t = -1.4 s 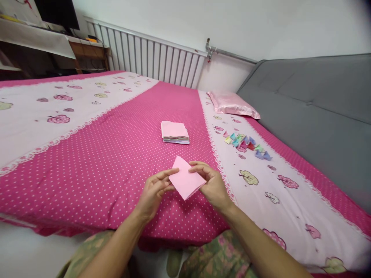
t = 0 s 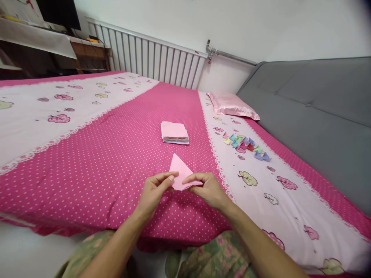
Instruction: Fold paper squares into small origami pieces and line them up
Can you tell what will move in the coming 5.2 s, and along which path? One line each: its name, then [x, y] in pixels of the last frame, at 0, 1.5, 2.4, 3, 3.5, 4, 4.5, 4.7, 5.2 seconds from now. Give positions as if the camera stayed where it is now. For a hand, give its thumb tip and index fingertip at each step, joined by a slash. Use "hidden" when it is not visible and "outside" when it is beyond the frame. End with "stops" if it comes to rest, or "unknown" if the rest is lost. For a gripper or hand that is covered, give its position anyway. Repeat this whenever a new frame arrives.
pink folded origami paper: [182, 175] [181, 170] [183, 179] [186, 190] [188, 195] [188, 195] [186, 186] [186, 186] [180, 183]
left hand: [176, 178]/[177, 173] [178, 180]/[175, 172] [176, 180]/[175, 178] [180, 184]/[181, 184] [182, 187]/[183, 189] [182, 187]/[183, 189] [179, 183]/[180, 182] [179, 183]/[179, 182] [174, 180]/[172, 177]
right hand: [187, 188]/[182, 183] [188, 178]/[197, 172] [193, 171]/[187, 175] [190, 178]/[189, 178] [194, 172]/[192, 178] [193, 175]/[193, 176] [184, 186]/[182, 177] [193, 177]/[188, 172] [187, 191]/[183, 173]

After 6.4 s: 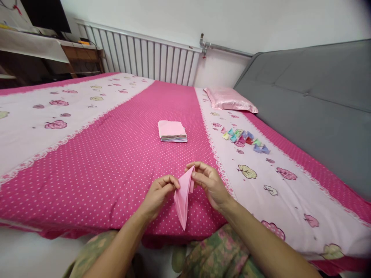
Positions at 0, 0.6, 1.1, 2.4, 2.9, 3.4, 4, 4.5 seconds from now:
pink folded origami paper: [183, 195] [176, 191] [178, 189] [188, 187] [189, 187] [181, 188] [180, 181] [180, 187]
left hand: [177, 188]/[179, 188] [176, 182]/[175, 182] [176, 181]/[174, 182] [181, 181]/[178, 180] [183, 183]/[187, 179] [179, 184]/[180, 172] [173, 178]/[176, 172] [180, 185]/[183, 177]
right hand: [191, 173]/[188, 167] [182, 185]/[183, 168] [182, 187]/[181, 169] [179, 187]/[179, 172] [187, 181]/[184, 170] [189, 185]/[176, 170] [193, 179]/[181, 172] [183, 184]/[180, 183]

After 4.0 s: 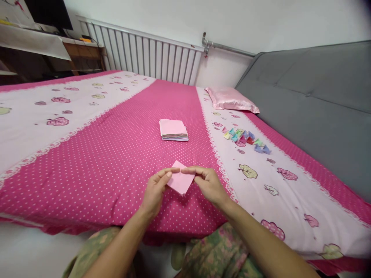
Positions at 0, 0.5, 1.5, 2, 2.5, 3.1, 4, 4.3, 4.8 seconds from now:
pink folded origami paper: [181, 178] [181, 185] [178, 177] [178, 175] [173, 173] [177, 184] [180, 186] stops
left hand: [174, 176]/[178, 170] [181, 183]/[184, 175] [182, 185]/[176, 163] [180, 183]/[174, 162] [172, 176]/[168, 160] [175, 181]/[177, 168] [176, 178]/[181, 169] [181, 181]/[183, 171] [181, 181]/[172, 159]
right hand: [194, 177]/[182, 170] [184, 182]/[182, 181] [183, 189]/[178, 183] [183, 196]/[177, 184] [187, 191]/[186, 188] [189, 190]/[182, 182] [186, 178]/[187, 180] [186, 178]/[190, 180] [186, 178]/[193, 172]

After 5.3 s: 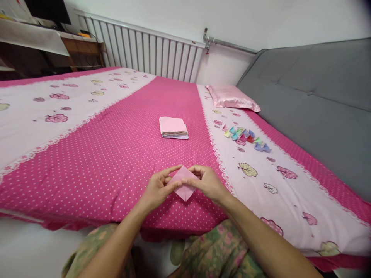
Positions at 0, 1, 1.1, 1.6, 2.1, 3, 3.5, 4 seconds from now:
pink folded origami paper: [184, 183] [185, 174] [184, 175] [180, 188] [180, 189] [183, 177] [180, 169] [172, 176]
left hand: [183, 181]/[181, 166] [176, 171]/[179, 178] [177, 172]/[179, 178] [184, 184]/[179, 193] [184, 186]/[179, 194] [180, 176]/[176, 170] [175, 172]/[187, 171] [169, 173]/[174, 172]
right hand: [183, 181]/[184, 175] [191, 169]/[189, 160] [190, 170]/[187, 161] [182, 180]/[181, 179] [183, 179]/[184, 185] [185, 174]/[187, 176] [182, 179]/[180, 179] [183, 190]/[178, 170]

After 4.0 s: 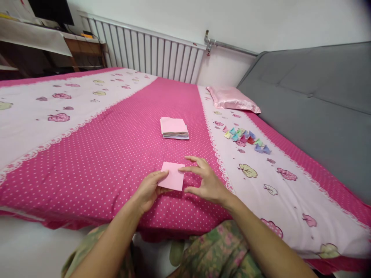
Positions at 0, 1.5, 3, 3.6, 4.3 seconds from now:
pink folded origami paper: [172, 176] [181, 184] [177, 180] [179, 182] [177, 186]
left hand: [169, 173]/[174, 172] [178, 177]/[185, 181] [175, 179]/[179, 178] [180, 180]/[187, 181] [185, 182]/[186, 187]
right hand: [183, 190]/[179, 170] [184, 179]/[187, 180] [188, 182]/[183, 173] [186, 175]/[190, 175] [183, 178]/[186, 174]

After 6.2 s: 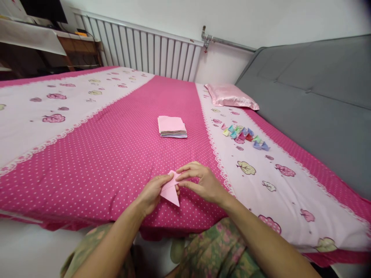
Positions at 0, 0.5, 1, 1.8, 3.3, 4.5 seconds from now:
pink folded origami paper: [171, 188] [178, 173] [182, 179] [186, 182] [182, 179] [176, 179]
left hand: [174, 174]/[179, 182] [173, 172]/[177, 170] [179, 178]/[178, 172] [180, 181]/[176, 181] [180, 179]/[178, 181] [180, 179]/[179, 184]
right hand: [180, 182]/[175, 180] [186, 172]/[184, 171] [185, 177]/[182, 171] [184, 181]/[183, 179] [182, 188]/[183, 180] [181, 180]/[182, 174]

